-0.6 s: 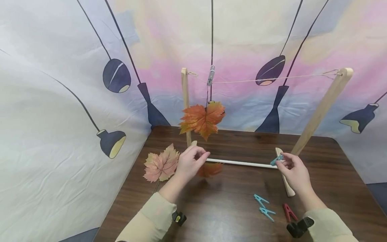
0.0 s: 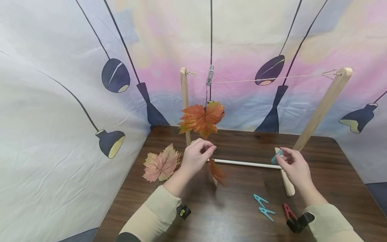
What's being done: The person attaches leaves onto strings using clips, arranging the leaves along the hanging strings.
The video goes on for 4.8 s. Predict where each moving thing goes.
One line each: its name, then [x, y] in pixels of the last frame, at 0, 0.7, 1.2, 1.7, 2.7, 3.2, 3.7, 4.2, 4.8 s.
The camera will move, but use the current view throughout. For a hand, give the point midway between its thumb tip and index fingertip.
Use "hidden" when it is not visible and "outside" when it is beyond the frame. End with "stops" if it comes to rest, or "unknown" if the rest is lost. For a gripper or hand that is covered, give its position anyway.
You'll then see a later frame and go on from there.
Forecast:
orange maple leaf: [216, 173] [216, 162] [217, 162] [217, 165] [218, 156] [220, 148] [222, 146] [225, 140] [238, 129]
turquoise clothespin: [277, 157] [270, 147] [267, 143] [267, 140] [267, 128] [267, 120] [268, 114] [266, 106] [264, 100]
left hand: [209, 148] [211, 143] [210, 143] [212, 142] [215, 130] [218, 122] [219, 117] [223, 109] [229, 100]
right hand: [275, 153] [267, 144] [264, 139] [264, 135] [265, 121] [264, 114] [264, 108] [262, 101] [260, 95]

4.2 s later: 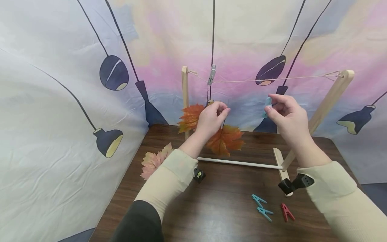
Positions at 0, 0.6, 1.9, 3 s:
orange maple leaf: [226, 140] [238, 129] [235, 128] [232, 127]
turquoise clothespin: [268, 107] [266, 101] [263, 92] [248, 71]
left hand: [224, 109] [230, 100] [232, 99] [230, 93]
right hand: [263, 101] [262, 95] [259, 85] [246, 61]

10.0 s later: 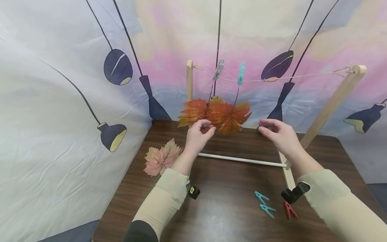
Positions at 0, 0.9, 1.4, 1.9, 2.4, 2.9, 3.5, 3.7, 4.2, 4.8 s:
left hand: [208, 126] [192, 132] [185, 139] [179, 143] [169, 147] [161, 156] [156, 168] [155, 170] [153, 179] [151, 180]
right hand: [255, 124] [264, 144] [267, 153] [268, 160] [266, 168] [263, 176] [262, 183] [262, 184] [260, 191] [258, 197]

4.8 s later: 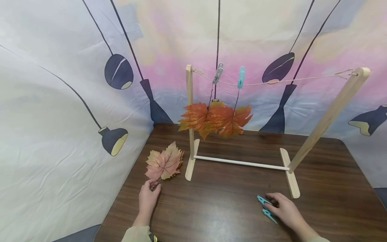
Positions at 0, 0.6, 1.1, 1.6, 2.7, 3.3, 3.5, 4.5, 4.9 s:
orange maple leaf with pale underside: [164, 162] [165, 162] [165, 163] [164, 162] [164, 161] [167, 161] [170, 165] [173, 158] [175, 158]
left hand: [153, 184] [152, 184] [150, 184] [150, 181] [147, 178] [149, 169] [149, 167] [149, 156] [151, 154]

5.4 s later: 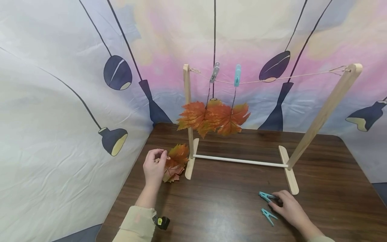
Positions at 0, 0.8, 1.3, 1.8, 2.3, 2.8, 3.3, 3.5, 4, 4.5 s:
orange maple leaf with pale underside: [177, 157] [180, 159] [187, 158] [195, 159] [204, 164] [219, 163] [223, 161] [227, 161] [233, 162] [238, 154]
turquoise clothespin: [266, 196] [274, 187] [282, 183] [285, 175] [284, 167] [282, 164] [281, 158] [282, 155] [282, 146] [285, 142]
left hand: [158, 152] [166, 153] [170, 151] [179, 149] [194, 145] [214, 141] [218, 140] [222, 140] [228, 140] [234, 136]
right hand: [267, 201] [274, 187] [280, 181] [282, 172] [282, 164] [281, 160] [280, 153] [281, 150] [282, 139] [285, 136]

